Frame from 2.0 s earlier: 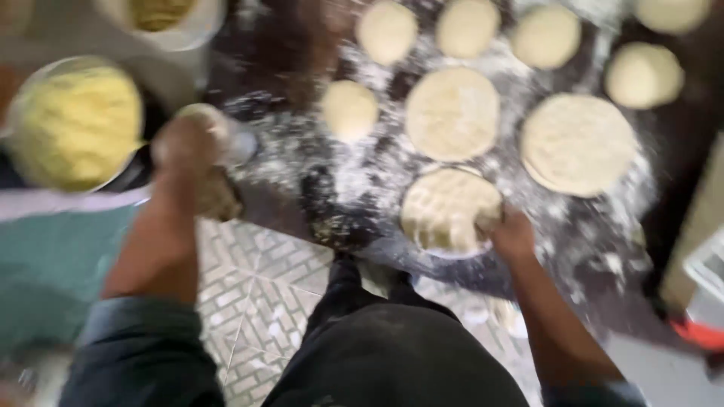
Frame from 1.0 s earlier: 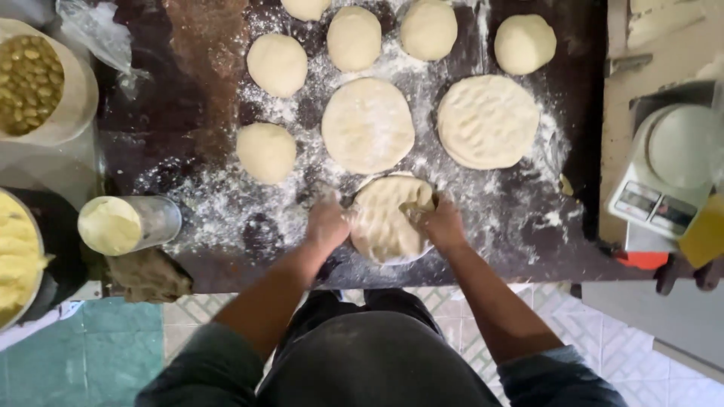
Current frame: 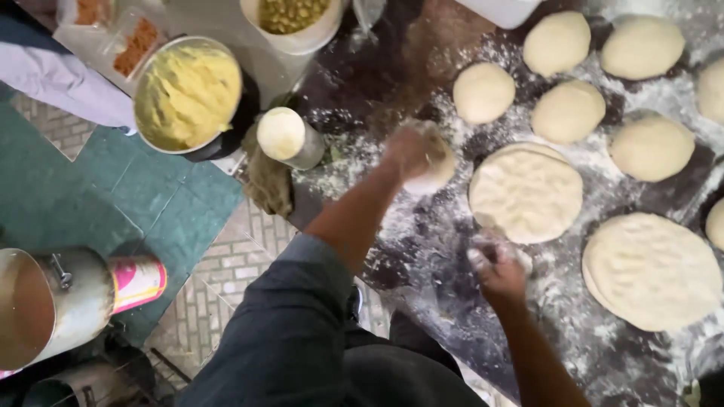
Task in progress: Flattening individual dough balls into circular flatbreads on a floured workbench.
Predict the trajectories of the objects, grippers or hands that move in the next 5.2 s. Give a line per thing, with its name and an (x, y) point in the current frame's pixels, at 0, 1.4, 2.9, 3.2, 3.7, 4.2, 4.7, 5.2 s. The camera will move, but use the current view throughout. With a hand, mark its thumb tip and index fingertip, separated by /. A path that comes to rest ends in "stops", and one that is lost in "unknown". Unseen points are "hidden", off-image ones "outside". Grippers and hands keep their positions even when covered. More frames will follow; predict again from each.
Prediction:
pale dough piece: (429, 162) (439, 244) (445, 262) (438, 258) (429, 257) (518, 214) (527, 203) (539, 197)
pale dough piece: (483, 93) (483, 93) (483, 93) (483, 93) (483, 93) (483, 93) (483, 93) (485, 112)
left hand: (449, 158)/(437, 143) (416, 276)/(415, 255) (287, 150)/(284, 147) (321, 169)/(330, 174) (414, 248)/(401, 235) (485, 195)/(488, 182) (521, 206)/(512, 196) (497, 92)/(488, 84)
right hand: (470, 254)/(473, 238) (425, 281)/(435, 266) (412, 296)/(421, 259) (409, 281)/(419, 260) (450, 268)/(463, 261) (556, 222)/(552, 208) (516, 239)/(528, 228) (509, 267)/(549, 257)

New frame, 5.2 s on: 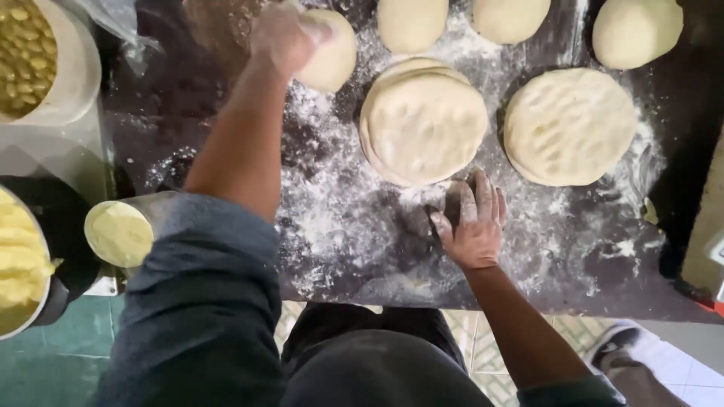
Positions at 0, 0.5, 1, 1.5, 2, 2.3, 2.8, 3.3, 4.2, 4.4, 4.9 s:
pale dough piece: (321, 51) (321, 225) (333, 217) (338, 197) (335, 204) (330, 204) (332, 196) (331, 206) (324, 216) (320, 215) (320, 222)
left hand: (316, 22)/(303, 18) (307, 219)/(298, 203) (156, 251)/(161, 246) (226, 239)/(235, 218) (325, 214)/(312, 197) (318, 227)/(318, 202) (330, 252)/(340, 215) (309, 256)/(321, 231) (300, 232)/(303, 215) (318, 229)/(332, 205) (302, 235)/(301, 223)
right hand: (432, 210)/(460, 179) (398, 223)/(419, 196) (321, 258)/(319, 212) (341, 206)/(356, 187) (352, 199)/(359, 197) (335, 235)/(332, 211) (349, 241)/(344, 217) (346, 258)/(338, 223) (356, 229)/(353, 220) (341, 231)/(340, 195) (354, 231)/(350, 202)

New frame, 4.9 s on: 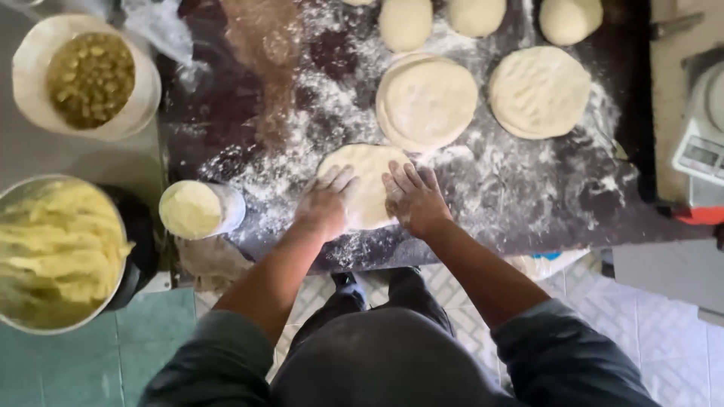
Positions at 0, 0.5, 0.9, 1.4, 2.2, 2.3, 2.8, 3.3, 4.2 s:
pale dough piece: (365, 187) (374, 176) (374, 186) (374, 183) (379, 185) (378, 187) (383, 190) (408, 180) (374, 194)
left hand: (351, 199)/(345, 192) (355, 224)/(347, 224) (377, 204)/(368, 205) (369, 198)/(364, 181) (325, 187)/(317, 179) (260, 182)/(257, 160) (221, 199)/(215, 199) (492, 171)/(491, 159) (361, 201)/(349, 195)
right hand: (390, 200)/(385, 175) (392, 235)/(386, 202) (390, 218)/(400, 203) (391, 217)/(387, 203) (404, 203)/(406, 187) (402, 209)/(408, 193) (409, 210)/(411, 199) (505, 145)/(470, 156) (406, 192)/(412, 174)

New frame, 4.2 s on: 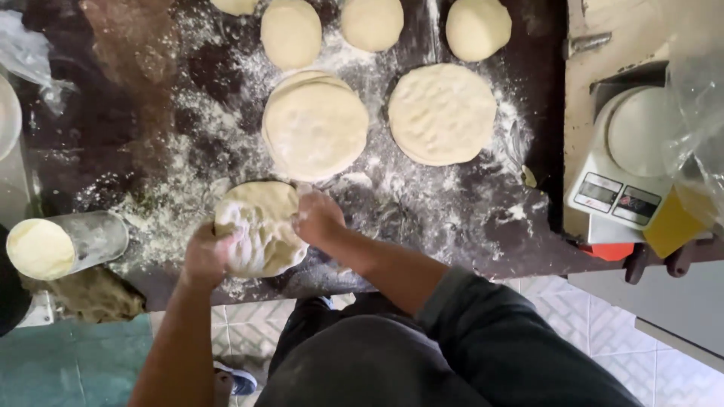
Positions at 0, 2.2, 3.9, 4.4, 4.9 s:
pale dough piece: (260, 228) (443, 114) stops
pale dough piece: (477, 28) (410, 206) (256, 238) (268, 241) (247, 231)
left hand: (240, 239)/(227, 234) (79, 277)/(97, 242) (243, 261)/(258, 242) (247, 223)/(235, 229) (206, 253)/(216, 244)
right hand: (296, 223)/(304, 203) (421, 195)/(429, 192) (253, 280)/(250, 258) (287, 247)/(292, 230) (289, 234)/(290, 227)

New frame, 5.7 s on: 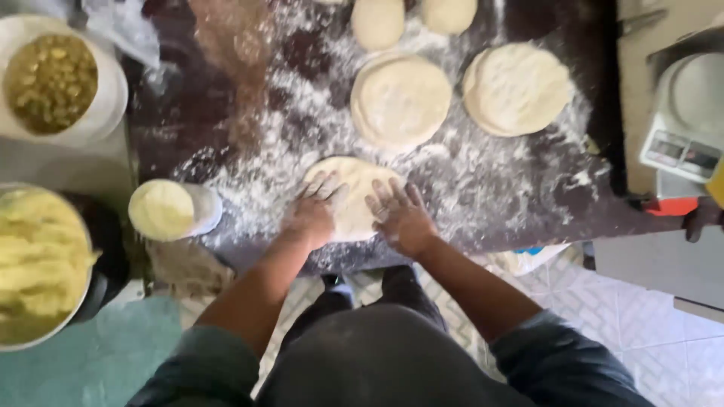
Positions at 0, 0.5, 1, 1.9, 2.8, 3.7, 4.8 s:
pale dough piece: (352, 198) (360, 197) (367, 217) (558, 12) stops
pale dough piece: hidden hidden hidden outside (590, 83) (345, 201) (339, 181)
left hand: (331, 211)/(339, 190) (346, 237)/(346, 220) (361, 219)/(347, 219) (444, 197)/(430, 196) (330, 193)/(326, 195) (335, 198)/(327, 178) (329, 230)/(333, 212)
right hand: (380, 225)/(372, 200) (376, 241)/(367, 218) (409, 195)/(408, 201) outside (610, 101)/(599, 98) (360, 205)/(356, 183) (360, 229)/(353, 208)

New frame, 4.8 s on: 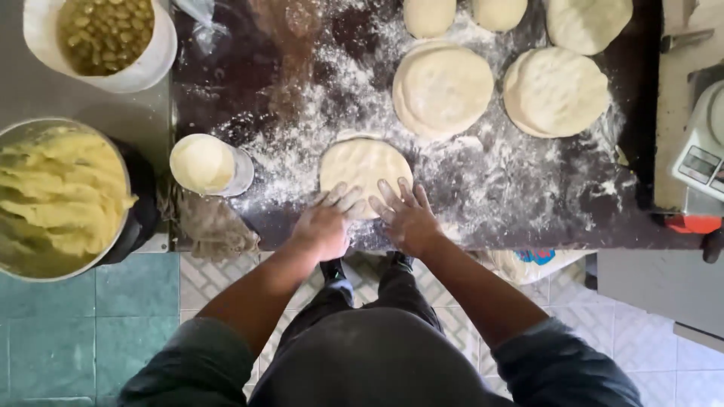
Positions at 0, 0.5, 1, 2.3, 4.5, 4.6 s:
pale dough piece: (365, 177) (365, 195) (367, 176) (379, 175) outside outside
left hand: (350, 224)/(355, 207) (339, 176)/(333, 174) (341, 200)/(342, 200) (359, 231)/(356, 223) (426, 160)/(399, 123) (427, 162)/(402, 124)
right hand: (380, 227)/(375, 206) (393, 192)/(406, 166) (392, 201)/(391, 198) (396, 232)/(389, 202) (643, 12)/outside outside

